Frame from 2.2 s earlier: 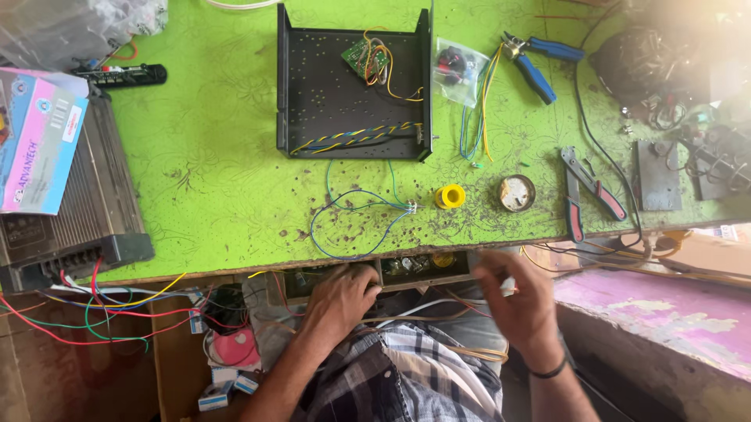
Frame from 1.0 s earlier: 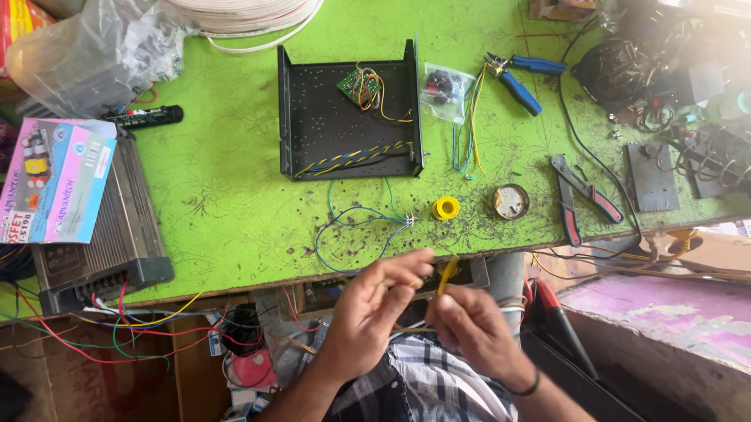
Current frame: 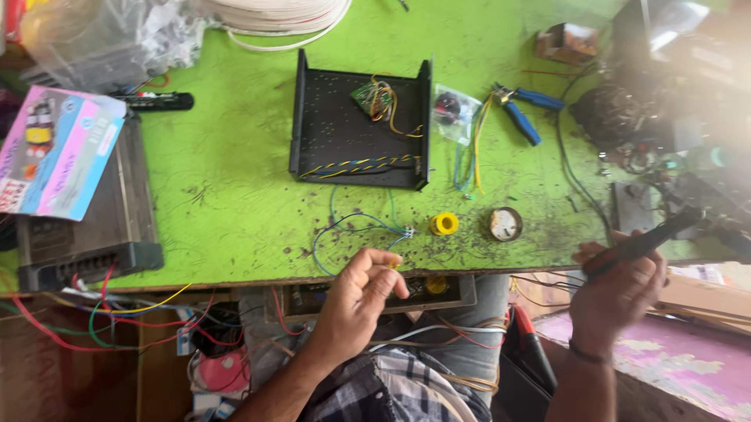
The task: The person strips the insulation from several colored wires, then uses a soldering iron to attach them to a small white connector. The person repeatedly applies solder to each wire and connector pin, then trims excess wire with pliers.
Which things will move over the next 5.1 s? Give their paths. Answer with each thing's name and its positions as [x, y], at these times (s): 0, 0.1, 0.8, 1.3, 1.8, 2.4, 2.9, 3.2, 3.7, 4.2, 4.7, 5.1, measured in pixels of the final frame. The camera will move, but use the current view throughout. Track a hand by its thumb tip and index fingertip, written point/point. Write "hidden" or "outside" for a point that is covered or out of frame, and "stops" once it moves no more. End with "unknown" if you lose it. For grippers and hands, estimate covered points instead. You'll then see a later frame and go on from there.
red and black wire stripper: [643, 244] [563, 256] [429, 317] [429, 322] [427, 323] [447, 331] [573, 219] stops
round flux tin: [505, 224] [505, 224] [505, 224] [505, 224] [505, 224] [505, 224] [505, 224] [505, 224] [476, 260] [416, 285] [417, 284] [431, 279]
short yellow wire: [390, 266] [398, 273] [399, 293] [402, 293] [400, 292] [396, 292] [390, 287] [385, 291] [398, 281] [387, 282] [385, 280] [375, 322]
left hand: [392, 274]/[400, 270] [399, 279]/[404, 276] [399, 301]/[403, 296] [402, 299]/[404, 298] [401, 299]/[403, 299] [393, 299]/[396, 306] [391, 292]/[394, 291] [392, 293]/[391, 298] [394, 292]/[391, 289] [387, 291]/[384, 292] [386, 289]/[384, 291] [391, 299]/[387, 308]
right hand: [612, 252]/[606, 251] [570, 280]/[554, 276] [416, 322]/[422, 283] [417, 327]/[423, 300] [418, 332]/[421, 303] [437, 333]/[434, 320] [551, 223]/[589, 203] [532, 230]/[572, 201] [467, 279]/[495, 244] [410, 301]/[432, 271] [413, 302]/[434, 269] [426, 294]/[448, 264]

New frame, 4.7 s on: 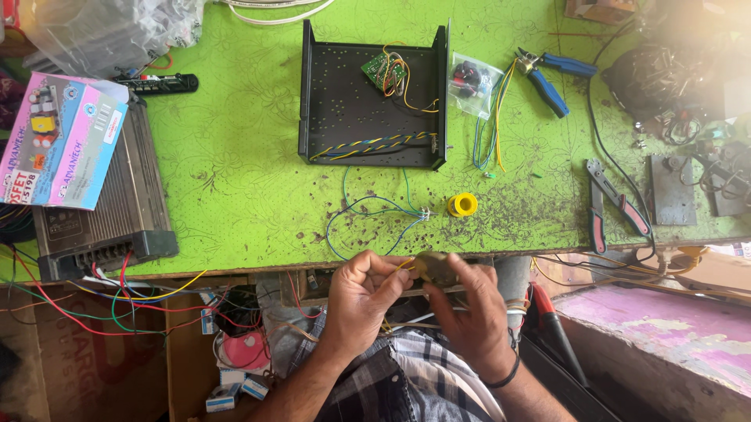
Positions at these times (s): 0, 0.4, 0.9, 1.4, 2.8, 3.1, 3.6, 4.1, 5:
round flux tin: [435, 268] [450, 263] [438, 277] [537, 196] stops
short yellow wire: [402, 265] [393, 307] [391, 318] [407, 267] [397, 234] stops
small white connector with blue and green wires: [424, 215] [424, 215] [424, 215] [424, 215] [415, 228] stops
left hand: [403, 274]/[401, 276] [409, 285]/[405, 293] [412, 286]/[405, 293] [410, 276]/[412, 272] [405, 234]/[400, 240] stops
right hand: [431, 287]/[453, 254] [445, 278]/[468, 248] [440, 286]/[454, 265] [521, 218]/[559, 197] [449, 255]/[451, 235] [673, 264]/[697, 259] [713, 266]/[720, 265] [736, 292]/[727, 293] [656, 261]/[647, 259]

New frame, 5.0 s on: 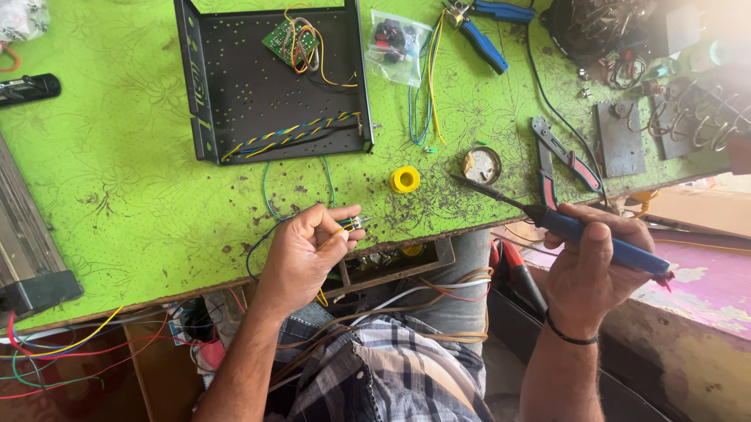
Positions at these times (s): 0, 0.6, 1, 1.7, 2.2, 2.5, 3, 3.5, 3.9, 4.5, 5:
blue-handled soldering iron: [563, 225] [560, 223] [560, 221] [556, 220] [566, 238] [503, 291] [470, 272] [468, 271] [479, 271] [494, 271] [527, 269]
right hand: [603, 229]/[595, 225] [601, 227]/[594, 220] [601, 226]/[592, 219] [597, 224]/[590, 218] [623, 250]/[601, 242] [547, 307]/[540, 288] [499, 286]/[491, 271] [497, 281]/[488, 267] [517, 281]/[502, 267] [533, 285]/[517, 267] [573, 285]/[552, 270]

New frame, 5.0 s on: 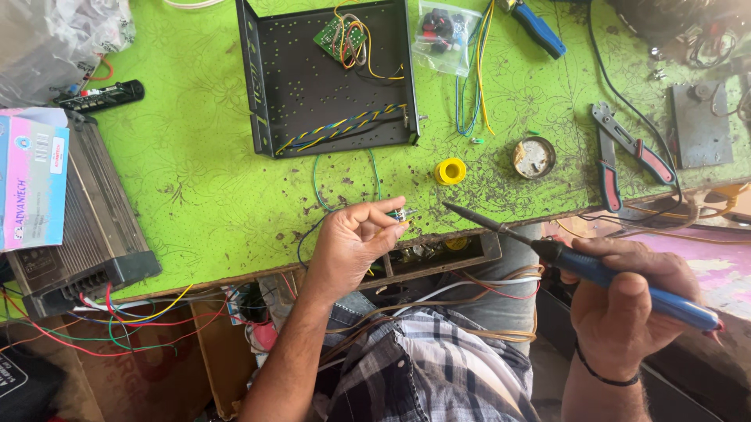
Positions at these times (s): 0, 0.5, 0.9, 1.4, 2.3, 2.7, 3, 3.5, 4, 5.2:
blue-handled soldering iron: [581, 265] [545, 253] [526, 250] [520, 250] [531, 260] [627, 238] [607, 224] [596, 218] [594, 217] [487, 261]
right hand: [634, 284]/[611, 267] [573, 278]/[556, 263] [559, 271]/[546, 258] [562, 276]/[545, 262] [571, 293]/[557, 275] [681, 256]/[672, 244] [660, 238]/[652, 229] [652, 232]/[646, 223] [649, 232]/[643, 226] [545, 285]/[541, 272]

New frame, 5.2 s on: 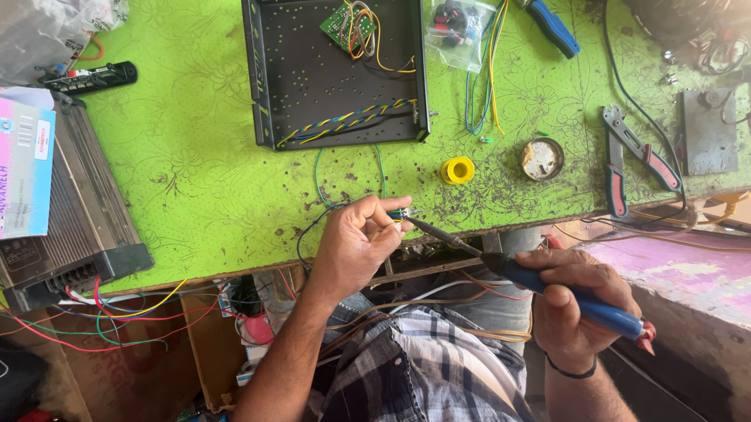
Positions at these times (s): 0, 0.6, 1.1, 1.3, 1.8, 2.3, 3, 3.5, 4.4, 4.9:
short yellow wire: [395, 220] [396, 221] [397, 222] [398, 222] [398, 221] [384, 255] [323, 292] [346, 303] [388, 324] [382, 294]
small white connector with blue and green wires: [404, 212] [404, 213] [404, 214] [405, 214] [405, 213] [400, 219] [334, 268] [418, 294] [336, 295] [299, 262]
blue-handled soldering iron: [526, 277] [534, 280] [566, 282] [576, 283] [568, 282] outside outside outside stops
left hand: [397, 226]/[387, 236] [397, 227]/[387, 236] [397, 227]/[387, 236] [396, 226]/[388, 235] [400, 226]/[391, 233] [385, 223]/[387, 225] [326, 296]/[317, 252] [418, 370]/[399, 275] [343, 318]/[341, 253] [257, 279]/[279, 235]
right hand: [557, 292]/[550, 278] [569, 297]/[558, 282] [610, 301]/[604, 283] [622, 304]/[618, 288] [608, 304]/[595, 283] outside outside [413, 297]/[409, 257] [449, 328]/[448, 291] [463, 348]/[452, 330]

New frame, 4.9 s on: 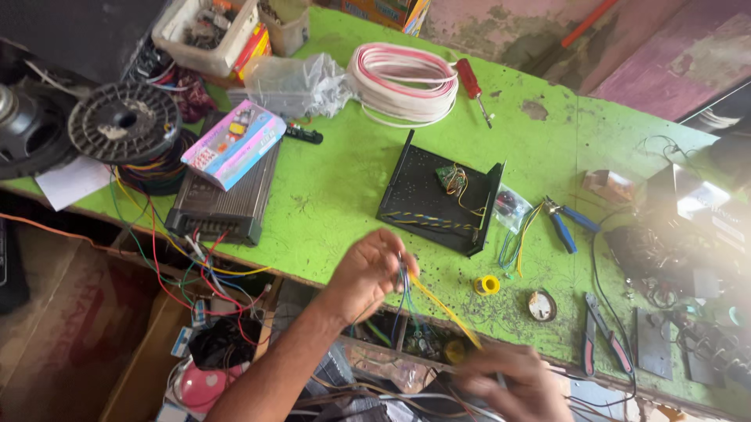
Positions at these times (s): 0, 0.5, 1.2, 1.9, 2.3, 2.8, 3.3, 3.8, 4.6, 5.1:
short yellow wire: [446, 311] [449, 291] [441, 291] [442, 286] [430, 273] [403, 293] [400, 290] [402, 298] [391, 249] [391, 249]
small white connector with blue and green wires: [404, 270] [408, 276] [411, 249] [414, 257] [388, 234] [354, 245] [380, 247] [370, 230] [393, 233] [393, 233]
left hand: [392, 260]/[401, 249] [401, 269]/[411, 253] [401, 237]/[409, 228] [404, 243]/[412, 237] [380, 228]/[381, 226] [342, 234]/[351, 227] [369, 229]/[376, 221] [361, 217]/[370, 209] [446, 314]/[470, 270] [452, 318]/[464, 292]
right hand: [479, 379]/[474, 364] [454, 322]/[453, 318] [399, 383]/[419, 336] [415, 349]/[425, 325] [462, 324]/[465, 307] [429, 318]/[429, 307] [394, 315]/[405, 284] [422, 326]/[406, 321] [507, 283]/[507, 262] [547, 220]/[575, 191]

